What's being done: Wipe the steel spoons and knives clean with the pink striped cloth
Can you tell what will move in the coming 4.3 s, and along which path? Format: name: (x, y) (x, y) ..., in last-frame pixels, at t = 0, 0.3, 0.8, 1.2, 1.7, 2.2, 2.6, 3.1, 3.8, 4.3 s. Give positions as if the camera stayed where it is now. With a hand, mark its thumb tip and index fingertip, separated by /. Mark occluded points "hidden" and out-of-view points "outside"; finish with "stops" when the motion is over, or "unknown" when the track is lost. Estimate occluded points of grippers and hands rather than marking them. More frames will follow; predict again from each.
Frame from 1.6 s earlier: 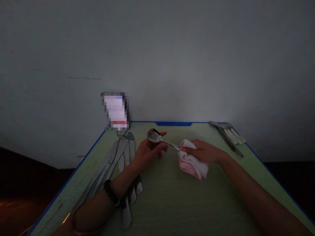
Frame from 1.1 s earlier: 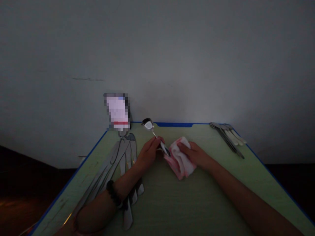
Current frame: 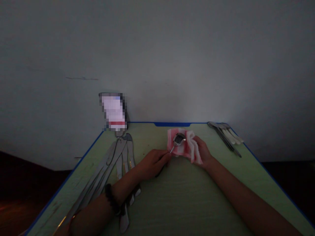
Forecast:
pink striped cloth: (184, 145) (178, 148) (178, 150) (179, 148) (178, 147) (178, 148) (178, 148) (182, 140) (181, 149) (184, 143)
steel spoon: (173, 149) (171, 153) (170, 157) (170, 156) (168, 159) (169, 159) (168, 159) (172, 151) (169, 147) (171, 146)
left hand: (171, 155)/(167, 167) (172, 157)/(169, 167) (173, 159)/(171, 168) (172, 157)/(171, 165) (118, 123)/(117, 118) (121, 128)/(123, 125) (130, 130)/(132, 124) (173, 158)/(172, 159) (167, 148)/(163, 157) (167, 146)/(161, 158)
right hand: (188, 138)/(182, 138) (180, 145)/(178, 140) (178, 146)/(176, 143) (179, 144)/(178, 141) (179, 143)/(178, 138) (179, 143)/(177, 141) (179, 143)/(177, 140) (187, 135)/(184, 133) (182, 143)/(179, 144) (191, 131)/(184, 139)

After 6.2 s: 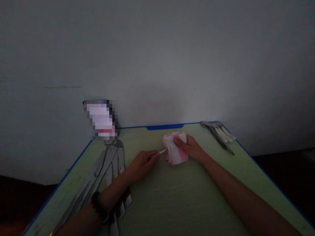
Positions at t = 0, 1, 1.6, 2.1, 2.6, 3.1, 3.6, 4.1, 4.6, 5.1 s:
pink striped cloth: (176, 148) (176, 149) (176, 149) (176, 149) (176, 147) (177, 148) (176, 148) (179, 154) (179, 147) (177, 148)
right hand: (176, 141)/(174, 141) (176, 141)/(174, 141) (176, 141)/(174, 140) (176, 141)/(175, 141) (178, 136)/(175, 141) (178, 141)/(176, 144) (178, 142)/(176, 143) (181, 148)/(178, 147) (179, 142)/(177, 139) (180, 136)/(179, 145)

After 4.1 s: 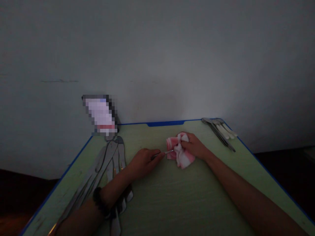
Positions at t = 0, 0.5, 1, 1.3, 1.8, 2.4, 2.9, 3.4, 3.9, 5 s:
pink striped cloth: (180, 151) (180, 144) (178, 144) (178, 141) (173, 142) (172, 172) (198, 159) (188, 166) (187, 161) (193, 188)
steel spoon: (168, 152) (168, 142) (167, 146) (168, 150) (170, 154) (174, 161) (174, 150) (171, 155) (168, 145) (171, 167)
left hand: (164, 155)/(156, 164) (161, 149)/(156, 159) (163, 151)/(157, 161) (163, 158)/(163, 163) (167, 168)/(162, 169) (160, 149)/(156, 160) (157, 146)/(159, 153) (160, 151)/(160, 157) (154, 140)/(153, 145) (158, 168)/(162, 165)
right hand: (182, 144)/(179, 143) (180, 139)/(178, 135) (181, 133)/(180, 141) (185, 130)/(182, 139) (181, 133)/(175, 138) (162, 161)/(169, 168) (186, 152)/(190, 159) (179, 160)/(185, 165) (180, 150)/(182, 159) (186, 179)/(185, 173)

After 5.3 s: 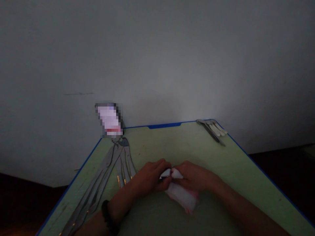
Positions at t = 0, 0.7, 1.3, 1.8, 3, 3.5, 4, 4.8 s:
pink striped cloth: (182, 193) (189, 172) (192, 180) (185, 185) (197, 172) (204, 172) (187, 167) (187, 167)
steel spoon: (170, 173) (170, 159) (176, 165) (174, 168) (175, 163) (175, 165) (171, 153) (200, 130)
left hand: (168, 178)/(170, 171) (163, 162)/(163, 161) (171, 172)/(171, 160) (171, 175)/(174, 164) (170, 169)/(171, 159) (169, 167)/(169, 167) (162, 157)/(161, 158) (168, 161)/(170, 159)
right hand: (172, 181)/(174, 182) (180, 164)/(180, 163) (181, 171)/(184, 170) (176, 175)/(182, 180) (186, 161)/(189, 169) (193, 163)/(196, 169) (186, 157)/(183, 138) (204, 139)/(203, 133)

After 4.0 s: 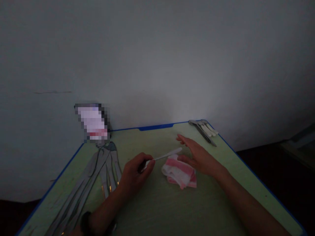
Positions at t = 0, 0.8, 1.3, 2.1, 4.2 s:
pink striped cloth: (179, 172) (179, 172) (179, 172) (179, 172) (169, 167)
steel spoon: (161, 157) (192, 132) stops
left hand: (152, 162)/(151, 163) (159, 166)/(161, 164) (158, 167)/(161, 167) (158, 168)/(161, 170) (93, 171)/(81, 177)
right hand: (177, 162)/(175, 141) (195, 140)/(195, 135) (188, 141)/(192, 136) (189, 142)/(195, 135) (165, 175)/(160, 163)

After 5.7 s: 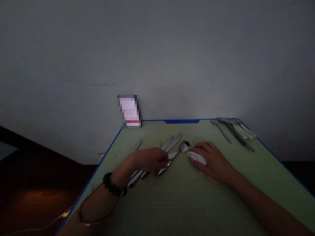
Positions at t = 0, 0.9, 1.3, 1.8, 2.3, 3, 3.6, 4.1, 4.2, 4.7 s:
pink striped cloth: (198, 159) (204, 157) (204, 150) (190, 141) (203, 126) (195, 153) (193, 137) (196, 132) (194, 131) (198, 133)
steel spoon: (176, 155) (156, 144) (186, 148) (179, 138) (189, 138) (181, 148) (186, 147) (187, 136) stops
pile of steel knives: (153, 161) (130, 159) (126, 158) stops
left hand: (167, 167)/(163, 171) (153, 153)/(149, 156) (181, 154)/(178, 159) (176, 145)/(177, 142) (181, 147)/(184, 142) (174, 146)/(176, 146) (182, 149)/(179, 158) (178, 147)/(178, 153) stops
right hand: (194, 163)/(189, 151) (199, 156)/(203, 146) (210, 141)/(208, 143) (198, 139)/(193, 136) (211, 126)/(207, 122) (200, 153)/(192, 140) (205, 128)/(198, 133) (199, 132)/(189, 131) (201, 132)/(193, 131) (206, 129)/(197, 127)

